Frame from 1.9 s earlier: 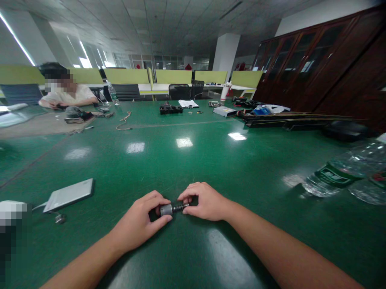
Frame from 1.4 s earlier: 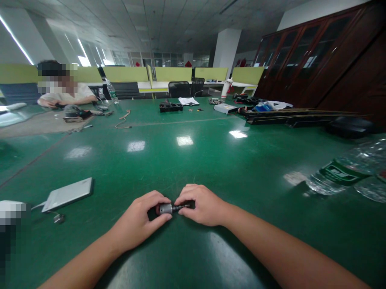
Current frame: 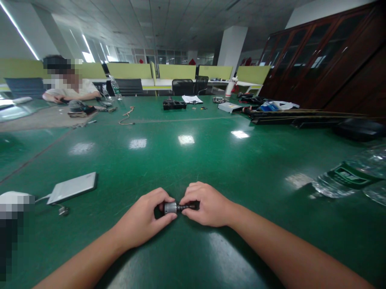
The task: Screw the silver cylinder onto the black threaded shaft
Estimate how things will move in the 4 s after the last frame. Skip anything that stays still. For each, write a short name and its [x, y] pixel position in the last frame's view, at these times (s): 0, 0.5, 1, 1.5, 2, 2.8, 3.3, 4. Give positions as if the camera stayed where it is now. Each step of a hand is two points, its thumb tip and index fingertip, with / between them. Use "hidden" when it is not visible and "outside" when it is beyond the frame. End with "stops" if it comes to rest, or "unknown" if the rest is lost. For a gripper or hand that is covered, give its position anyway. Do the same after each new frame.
black threaded shaft piece: [188, 206] [189, 206] [192, 204] [199, 197] [187, 206] stops
right hand: [184, 212]/[180, 211] [186, 212]/[182, 211] [189, 210]/[188, 208] [194, 204]/[193, 202] [185, 213]/[179, 209] [180, 209]/[177, 208] [183, 212]/[179, 209] [185, 213]/[182, 210]

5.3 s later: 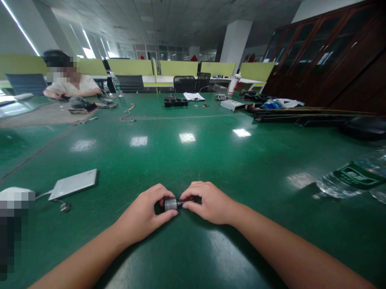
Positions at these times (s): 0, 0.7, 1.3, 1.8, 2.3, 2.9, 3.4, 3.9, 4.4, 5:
black threaded shaft piece: [189, 200] [189, 205] [190, 204] [192, 203] [197, 198] [199, 195] [189, 202] [189, 204] stops
right hand: [184, 206]/[180, 204] [181, 211]/[178, 206] [183, 212]/[180, 208] [186, 210]/[182, 207] [191, 205]/[189, 203] [194, 202]/[192, 200] [181, 208]/[177, 205] [182, 212]/[177, 208] [184, 212]/[179, 209] [186, 211]/[182, 208]

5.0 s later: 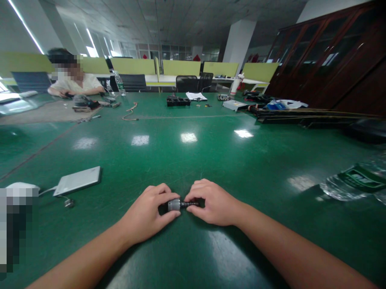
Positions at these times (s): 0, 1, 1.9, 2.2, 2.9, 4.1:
right hand: [189, 209]/[185, 206] [193, 204]/[192, 203] [192, 204]/[186, 195] [187, 204]/[182, 203] [188, 209]/[183, 206] [190, 209]/[188, 206]

